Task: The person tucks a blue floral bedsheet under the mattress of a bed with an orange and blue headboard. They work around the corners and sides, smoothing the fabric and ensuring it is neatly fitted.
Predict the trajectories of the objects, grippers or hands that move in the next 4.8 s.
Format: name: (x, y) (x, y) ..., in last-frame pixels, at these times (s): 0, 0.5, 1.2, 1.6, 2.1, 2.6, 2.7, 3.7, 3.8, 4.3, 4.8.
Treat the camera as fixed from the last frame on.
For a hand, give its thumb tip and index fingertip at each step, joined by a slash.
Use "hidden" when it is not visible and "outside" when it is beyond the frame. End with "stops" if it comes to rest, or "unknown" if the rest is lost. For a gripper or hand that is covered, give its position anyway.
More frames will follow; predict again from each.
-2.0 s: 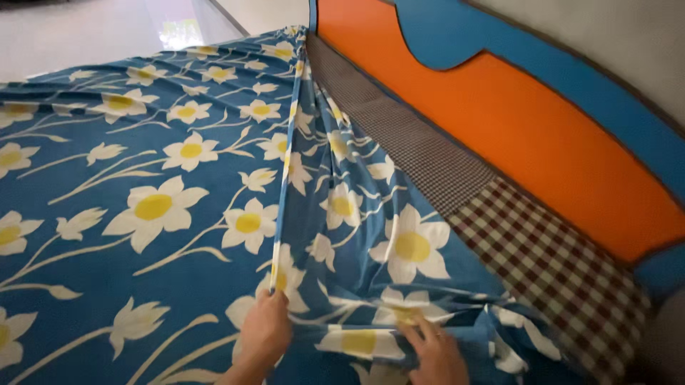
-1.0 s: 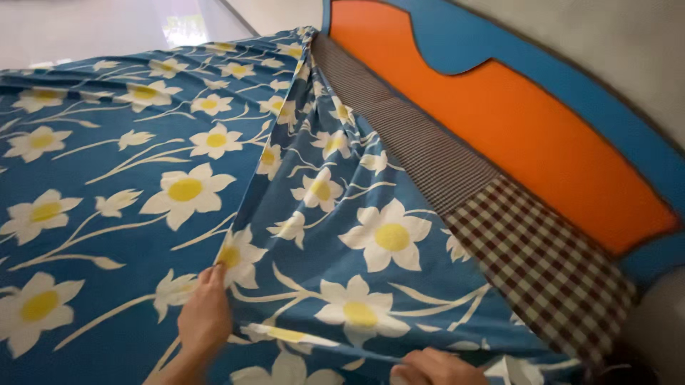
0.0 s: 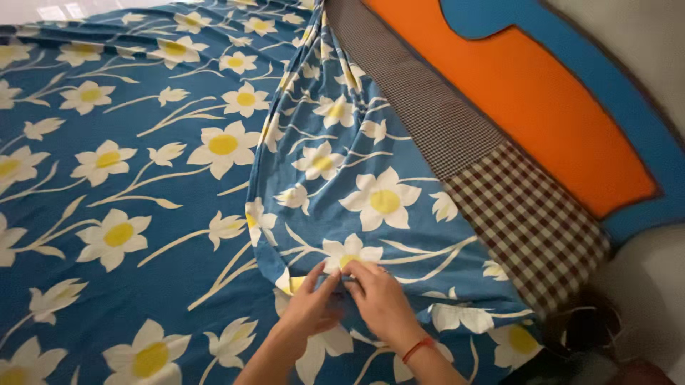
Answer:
blue floral bedsheet: (241, 176) (239, 196) (227, 213) (226, 220) (230, 231) (241, 237) (248, 234) (191, 247) (195, 250) (144, 263) (135, 263)
left hand: (333, 272)/(326, 270) (343, 291)/(340, 283) (339, 319)/(331, 304) (318, 338)/(308, 290) (294, 381)/(281, 319) outside/(244, 353) outside/(240, 366) (284, 380)/(270, 321) (291, 381)/(277, 323) outside/(283, 338) outside/(261, 333)
right hand: (348, 282)/(348, 271) (363, 332)/(358, 300) (397, 327)/(401, 311) (430, 334)/(419, 324) (516, 319)/(500, 299) (605, 335)/(583, 315) (621, 353)/(604, 333) (398, 319)/(390, 312) (375, 317)/(368, 307) (263, 259)/(266, 235) (281, 236)/(265, 223)

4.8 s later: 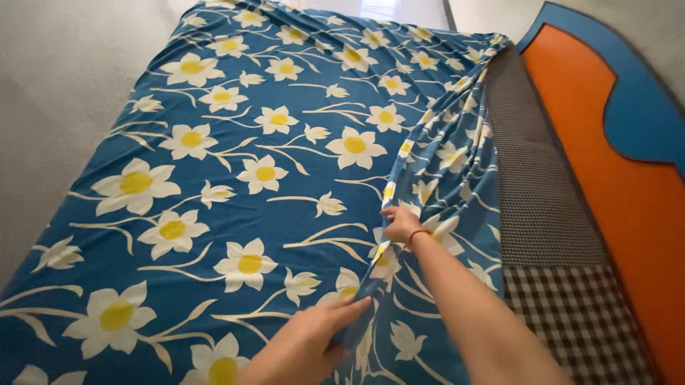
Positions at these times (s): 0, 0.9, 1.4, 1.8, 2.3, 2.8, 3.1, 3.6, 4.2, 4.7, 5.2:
blue floral bedsheet: (294, 187) (287, 186) (255, 177) (249, 177) (255, 154) (270, 123) (274, 112) (275, 100) (252, 76) (247, 80) (241, 82)
left hand: (336, 354)/(370, 303) (255, 232)/(277, 222) (203, 251)/(225, 224) (167, 252)/(194, 220) (157, 233)/(182, 200) (153, 195)/(171, 166) (165, 189)/(179, 157) (148, 186)/(158, 157) (111, 171)/(121, 153) (125, 175)/(133, 157) (144, 190)/(151, 177)
right hand: (386, 232)/(379, 214) (374, 180)/(383, 152) (322, 155)/(333, 126) (289, 151)/(304, 117) (269, 140)/(280, 109) (250, 109)/(260, 78) (246, 102)/(252, 72) (218, 99)/(220, 70) (180, 99)/(184, 75) (189, 109)/(198, 90) (190, 110)/(198, 101)

